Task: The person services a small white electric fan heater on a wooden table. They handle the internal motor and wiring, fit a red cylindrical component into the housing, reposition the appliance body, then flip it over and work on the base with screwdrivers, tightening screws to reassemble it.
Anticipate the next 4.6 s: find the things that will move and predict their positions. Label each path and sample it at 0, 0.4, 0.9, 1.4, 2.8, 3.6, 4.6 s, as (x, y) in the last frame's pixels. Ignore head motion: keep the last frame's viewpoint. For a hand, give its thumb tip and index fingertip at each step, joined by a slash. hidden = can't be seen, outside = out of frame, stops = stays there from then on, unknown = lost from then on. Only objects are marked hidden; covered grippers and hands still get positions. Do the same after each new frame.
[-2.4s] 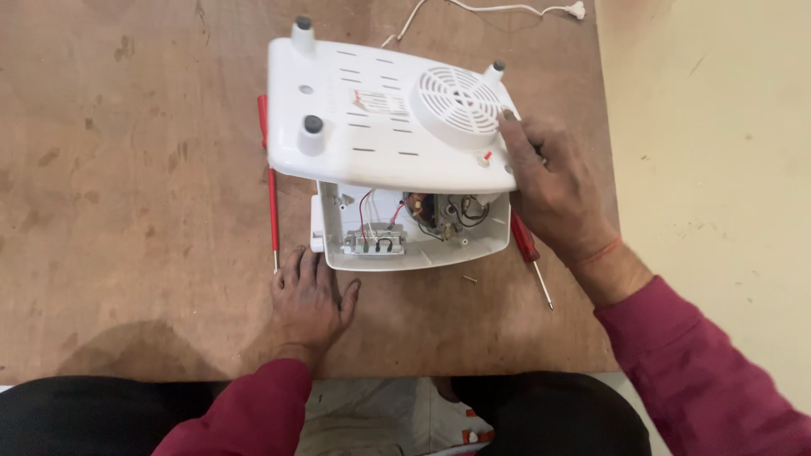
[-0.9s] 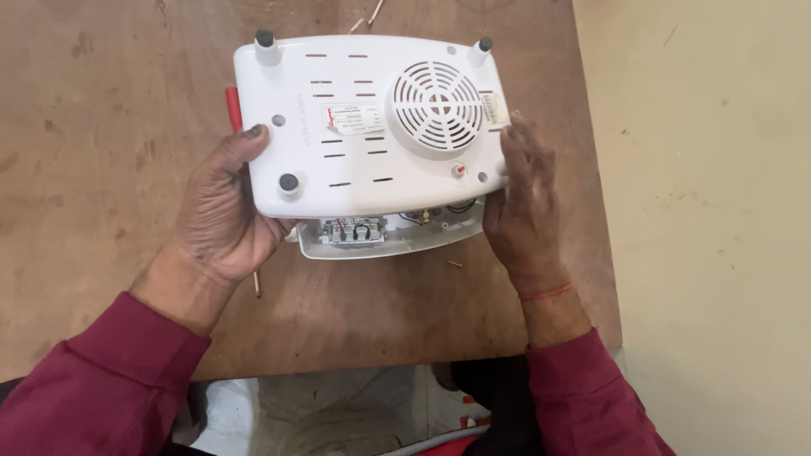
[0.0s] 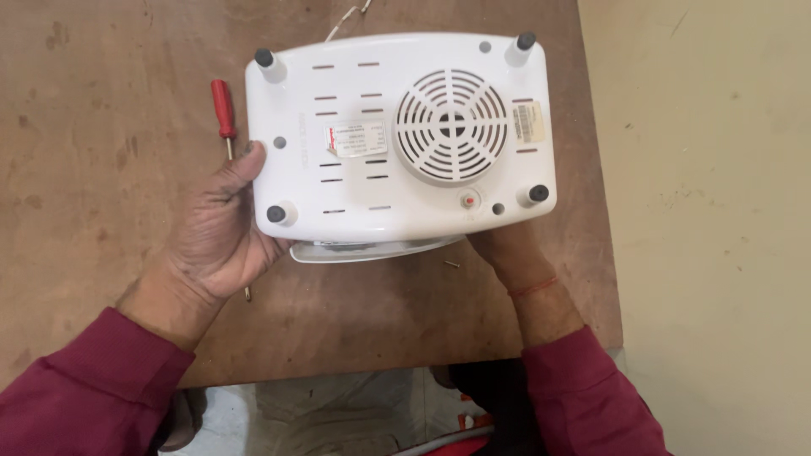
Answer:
white vented base cover: (400, 137) (393, 139) (379, 130) (359, 106) (399, 155) (393, 186) (382, 185)
left hand: (258, 145)/(308, 127) (254, 144)/(304, 132) (243, 138)/(293, 124) (212, 118)/(272, 95) (297, 167)/(323, 144) (311, 211)/(283, 194) (295, 199)/(255, 173)
right hand: (455, 185)/(451, 162) (467, 192)/(468, 162) (504, 157)/(504, 125) (560, 139)/(525, 125) (524, 136)/(498, 146) (491, 156)/(490, 164) (478, 156)/(481, 152)

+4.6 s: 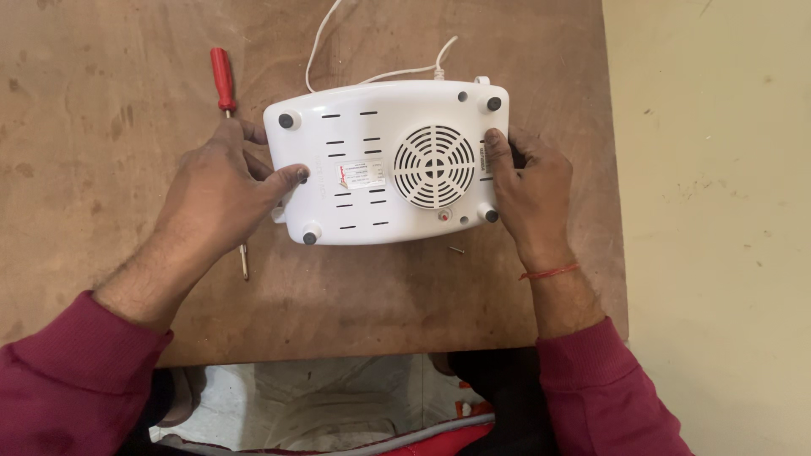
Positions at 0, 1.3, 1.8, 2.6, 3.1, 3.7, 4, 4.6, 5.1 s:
white vented base cover: (388, 162) (389, 159) (387, 159) (387, 158) (380, 147) (340, 152) (348, 155) (350, 156) (357, 157)
white appliance housing with motor: (385, 172) (385, 172) (385, 172) (385, 169) (380, 158) (342, 160) (350, 162) (352, 162) (357, 162)
left hand: (297, 173)/(255, 144) (293, 164)/(267, 135) (291, 163)/(269, 131) (288, 170)/(274, 136) (285, 151)/(276, 131) (252, 159)/(232, 146) (262, 162)/(237, 156) (272, 163)/(236, 145) (282, 159)/(237, 132)
right hand: (490, 134)/(492, 131) (488, 131)/(497, 123) (487, 132)/(495, 121) (490, 137)/(478, 176) (487, 139)/(464, 176) (440, 151)/(434, 150) (462, 163)/(438, 166) (400, 228)/(407, 218) (388, 240)/(387, 229)

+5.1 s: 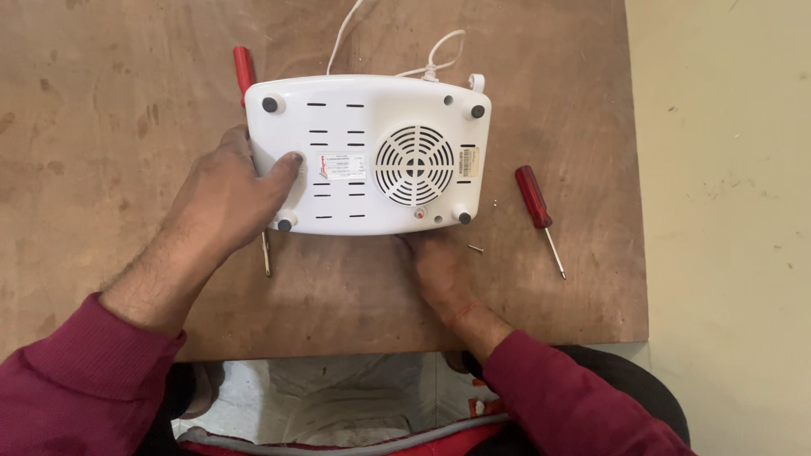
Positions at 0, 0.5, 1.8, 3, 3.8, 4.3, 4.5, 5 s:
white vented base cover: (369, 156) (366, 156) (359, 156) (340, 168) (340, 168) (340, 168) (340, 168) (325, 153)
white appliance housing with motor: (369, 161) (366, 161) (359, 161) (339, 169) (339, 169) (339, 169) (339, 169) (325, 157)
small metal screw: hidden (381, 273) hidden (389, 279) (406, 302) (403, 311) (426, 254) (416, 236)
left hand: (292, 158)/(247, 130) (295, 157)/(242, 121) (285, 153)/(233, 120) (395, 286)/(417, 252) (395, 311)/(395, 298) (390, 318)/(392, 308) (376, 295)/(382, 263) (351, 253)/(367, 173)
right hand: (400, 240)/(398, 229) (383, 282)/(385, 272) (375, 284)/(374, 268) (394, 290)/(401, 270) (411, 320)/(409, 288) (415, 319)/(412, 301) (437, 270)/(440, 252) (421, 251)/(426, 235)

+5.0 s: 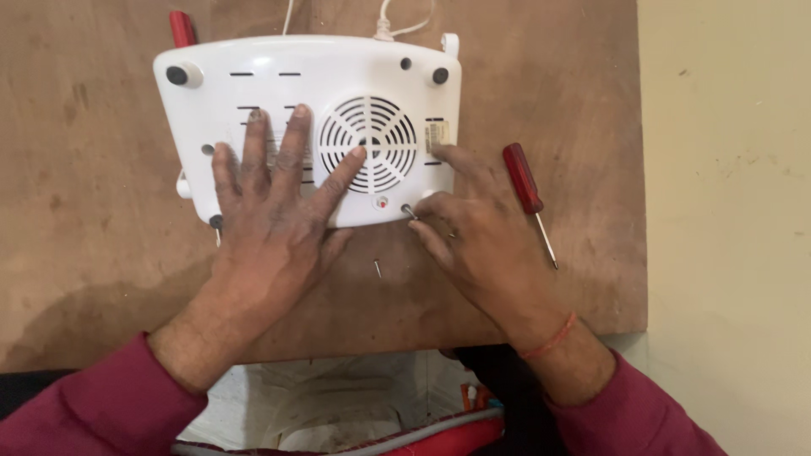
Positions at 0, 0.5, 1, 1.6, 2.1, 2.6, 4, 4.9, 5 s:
white vented base cover: (312, 132) (306, 118) (314, 116) (317, 115) (317, 116) (317, 116) (315, 128) (317, 115) (319, 116)
white appliance housing with motor: (312, 137) (306, 124) (314, 122) (317, 122) (317, 122) (317, 122) (315, 133) (318, 121) (319, 122)
small metal screw: (412, 214) (413, 200) (411, 196) (423, 185) (434, 176) (411, 198) (407, 186) stops
left hand: (347, 233)/(360, 151) (337, 222)/(352, 137) (340, 219)/(358, 134) (343, 218)/(362, 132) (344, 219)/(361, 134) (344, 217)/(361, 133) (230, 122)/(182, 83) (242, 113)/(176, 66) (243, 113)/(172, 64)
right hand: (417, 229)/(422, 213) (418, 219)/(424, 202) (412, 209)/(418, 195) (409, 211)/(410, 194) (435, 185)/(438, 168) (414, 210)/(413, 194) (415, 181)/(420, 184) (413, 197)/(416, 191) (411, 197)/(415, 190)

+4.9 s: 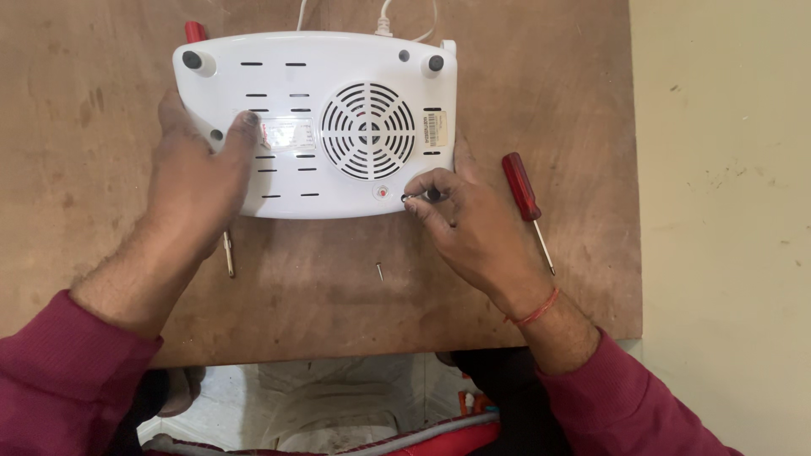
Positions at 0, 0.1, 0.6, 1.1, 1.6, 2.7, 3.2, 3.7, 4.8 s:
white vented base cover: (319, 124) (321, 125) (321, 125) (324, 127) (332, 131) (382, 163) (416, 169) (441, 158) (431, 151)
white appliance housing with motor: (319, 130) (321, 131) (322, 131) (324, 133) (332, 136) (382, 158) (412, 158) (436, 149) (427, 144)
small metal screw: (380, 271) (380, 271) (380, 271) (380, 271) hidden hidden (363, 221) (357, 187) hidden
left hand: (245, 121)/(181, 74) (246, 121)/(177, 73) (248, 121)/(191, 92) (251, 123)/(183, 82) (262, 129)/(201, 95) (311, 183)/(263, 144) (318, 188)/(300, 153) (342, 184)/(318, 143) (338, 172)/(311, 141)
right hand: (412, 206)/(415, 200) (410, 206)/(414, 199) (409, 210)/(415, 198) (414, 203)/(438, 181) (380, 273)/(386, 266) (374, 336)/(368, 333) (377, 238)/(374, 232) (367, 205)/(367, 197) (367, 183)/(369, 172)

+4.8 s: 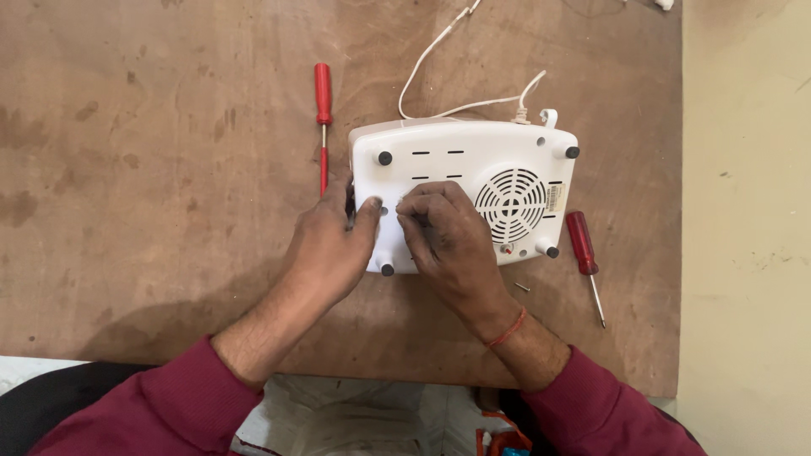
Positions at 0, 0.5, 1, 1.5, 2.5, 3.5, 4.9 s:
white vented base cover: (463, 196) (461, 195) (445, 192) (417, 196) (402, 208) (356, 241) (364, 235)
white appliance housing with motor: (460, 189) (458, 188) (444, 187) (417, 190) (402, 199) (359, 223) (367, 219)
small metal screw: (522, 286) (522, 286) (522, 286) (508, 290) (543, 246) (648, 134) (640, 119)
left hand: (374, 204)/(351, 170) (385, 206)/(354, 174) (383, 217)/(340, 187) (360, 216)/(310, 150) (331, 169)/(322, 132) (273, 203)/(274, 196) (294, 192)/(289, 177)
right hand: (402, 219)/(407, 209) (403, 217)/(404, 205) (557, 228)/(569, 225) (493, 289)/(502, 287) (521, 260)/(526, 268) (487, 217)/(482, 206) (479, 203)/(490, 191)

